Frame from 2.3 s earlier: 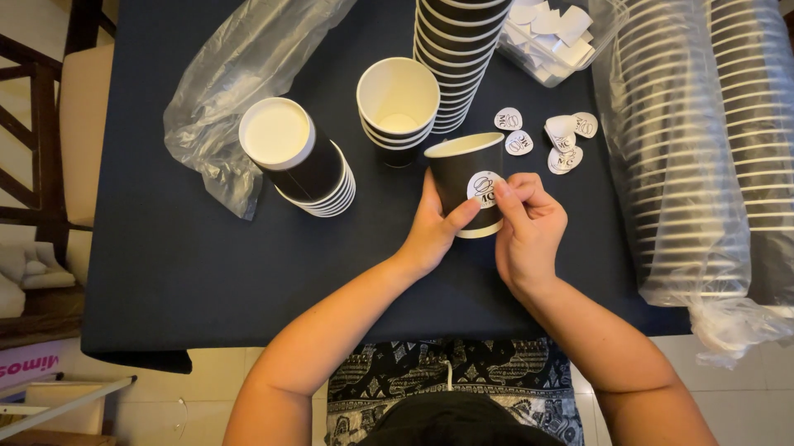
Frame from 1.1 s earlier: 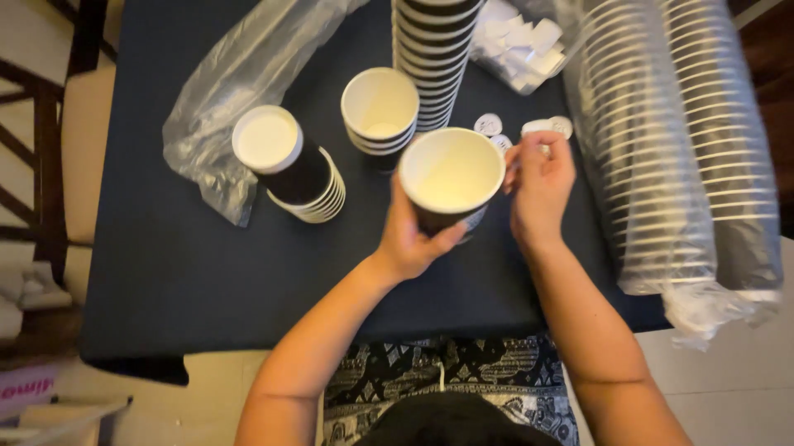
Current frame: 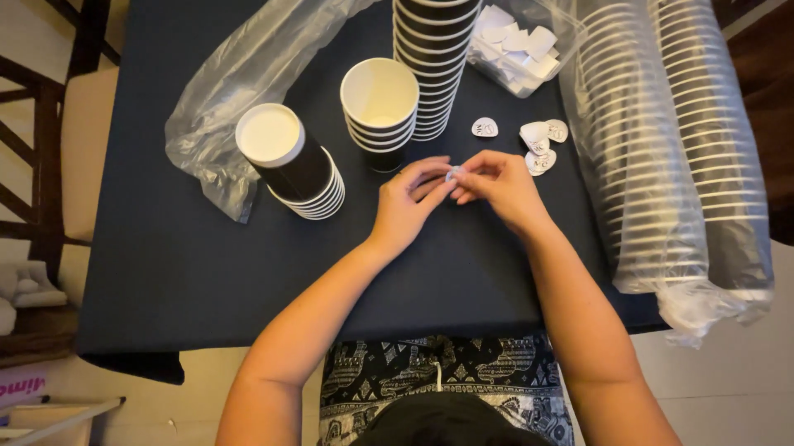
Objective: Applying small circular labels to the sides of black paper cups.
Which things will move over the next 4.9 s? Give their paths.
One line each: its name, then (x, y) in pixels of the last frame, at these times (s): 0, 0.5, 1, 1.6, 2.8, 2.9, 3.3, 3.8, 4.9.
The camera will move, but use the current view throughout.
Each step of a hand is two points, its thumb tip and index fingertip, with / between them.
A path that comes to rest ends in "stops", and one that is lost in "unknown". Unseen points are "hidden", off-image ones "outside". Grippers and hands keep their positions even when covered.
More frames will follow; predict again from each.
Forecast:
round white logo sticker: (453, 175) (432, 185) (431, 185) stops
left hand: (452, 185)/(450, 166) (439, 186)/(438, 172) (440, 188)/(437, 170) (440, 192)/(436, 172) (442, 196)/(440, 176) stops
right hand: (455, 177)/(456, 172) (450, 188)/(447, 184) (450, 187)/(447, 187) (448, 192)/(443, 191) stops

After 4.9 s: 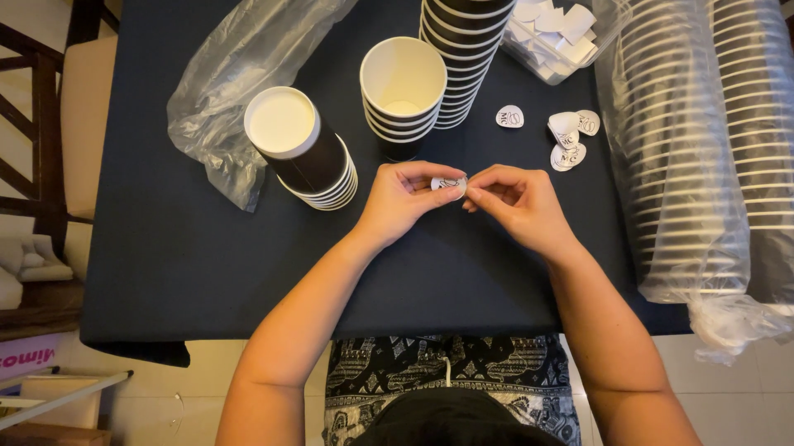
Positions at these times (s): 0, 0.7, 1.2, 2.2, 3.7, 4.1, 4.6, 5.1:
black paper cup: (294, 139) (294, 139) (294, 139) (294, 139) (327, 99) (508, 131) (469, 178) (464, 179)
black paper cup: hidden hidden hidden hidden (310, 164) (300, 136) stops
round white logo sticker: (449, 186) (462, 184) (453, 159) (460, 182) outside (557, 229) (539, 113) (501, 159)
white sticker backing paper: hidden (467, 184) (579, 23) hidden hidden hidden hidden hidden
left hand: (463, 194)/(461, 174) (464, 181)/(468, 180) (436, 167)/(443, 158) (451, 198)/(441, 185) (349, 164)/(235, 131) (437, 207)/(466, 171) (466, 180)/(470, 161) (456, 175)/(455, 156)
right hand: (468, 192)/(464, 193) (469, 188)/(466, 189) (584, 42)/(574, 45) (478, 193)/(481, 186) (294, 171)/(280, 33) (500, 198)/(581, 156) (556, 107)/(567, 113) (510, 154)/(512, 141)

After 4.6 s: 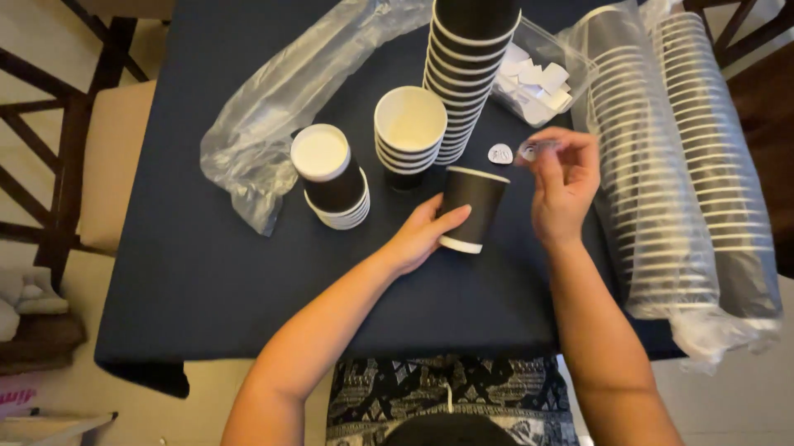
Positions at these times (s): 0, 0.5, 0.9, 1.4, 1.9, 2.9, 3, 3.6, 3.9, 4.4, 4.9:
black paper cup: (471, 209) (466, 210) (463, 211) (461, 211) (462, 211) (466, 209) (466, 210) (408, 87) (413, 105) (412, 116) (412, 116)
round white logo sticker: (533, 150) (502, 190) (476, 211) (469, 210) (468, 211) (473, 220) (472, 222) (449, 174) (433, 141) hidden hidden
round white logo sticker: (500, 154) (500, 154) (500, 154) (500, 154) (500, 154) (500, 154) (500, 154) (500, 154) (492, 156) (468, 189) (449, 188)
left hand: (471, 209)/(472, 193) (461, 204)/(459, 190) (457, 201)/(451, 187) (459, 208)/(451, 184) (461, 210)/(451, 185) (455, 218)/(440, 176) (452, 222)/(441, 178) (435, 123)/(363, 72) (434, 140)/(369, 93) (468, 205)/(465, 194) (460, 200)/(454, 187)
right hand: (548, 145)/(558, 150) (509, 186)/(510, 175) (485, 209)/(507, 183) (476, 207)/(505, 191) (477, 208)/(504, 194) (460, 219)/(506, 204) (466, 232)/(508, 202) (498, 168)/(501, 147) (499, 164)/(494, 160) (479, 192)/(474, 193) (467, 199)/(465, 196)

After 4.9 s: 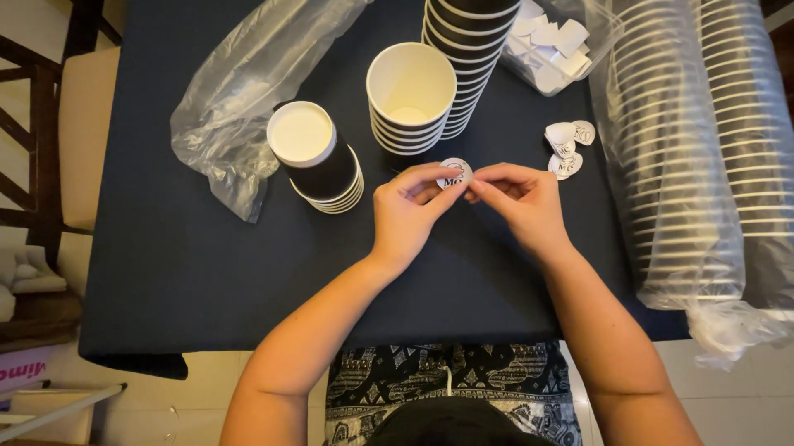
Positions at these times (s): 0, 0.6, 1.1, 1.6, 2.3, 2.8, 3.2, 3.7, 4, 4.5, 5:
round white logo sticker: (454, 175) (457, 175) (457, 175) (457, 175) (456, 175) (456, 175) (464, 173) (466, 180) (435, 159) (410, 175) (425, 208)
white sticker backing paper: hidden hidden hidden hidden hidden hidden hidden (469, 185) (571, 49) hidden hidden
left hand: (466, 186)/(459, 171) (468, 188)/(459, 169) (468, 188)/(458, 168) (467, 190)/(458, 169) (468, 189)/(458, 169) (468, 188)/(459, 169) (473, 192)/(470, 171) (461, 180)/(465, 175) (427, 174)/(430, 156) (439, 183)/(425, 157) (448, 205)/(427, 193)
right hand: (473, 184)/(472, 180) (477, 185)/(474, 187) (476, 186)/(473, 188) (475, 184)/(472, 186) (476, 184)/(472, 186) (475, 183)/(471, 185) (477, 183)/(477, 184) (476, 186)/(480, 184) (579, 67)/(575, 66) (566, 67)/(580, 74) (457, 189)/(455, 184)

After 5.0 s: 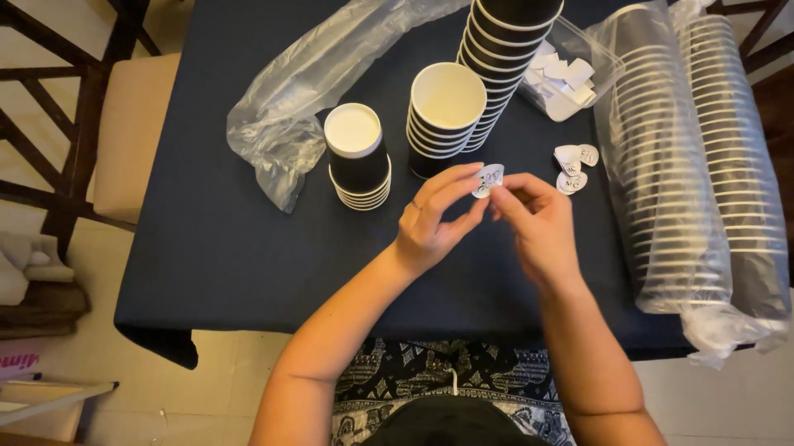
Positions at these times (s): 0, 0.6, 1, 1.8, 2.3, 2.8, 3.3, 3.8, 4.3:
black paper cup: (357, 147) (348, 146) (419, 116) (494, 206) (479, 204) (481, 206) (480, 204) stops
round white logo sticker: (488, 181) (321, 89) (502, 118) (618, 217) (533, 179) (500, 196) (494, 197) (493, 199) (486, 196)
left hand: (490, 195)/(476, 180) (382, 193)/(318, 141) (383, 200)/(320, 142) (507, 202)/(514, 184) (502, 217)/(479, 162) (485, 196)/(465, 162) (480, 186)/(470, 163) (487, 192)/(478, 165) (478, 186)/(475, 170)
right hand: (491, 187)/(488, 184) (331, 167)/(336, 91) (415, 174)/(456, 88) (589, 235)/(644, 216) (546, 167)/(543, 174) (500, 190)/(509, 194) (497, 192)/(505, 195) (497, 191)/(507, 194) (493, 178)/(517, 186)

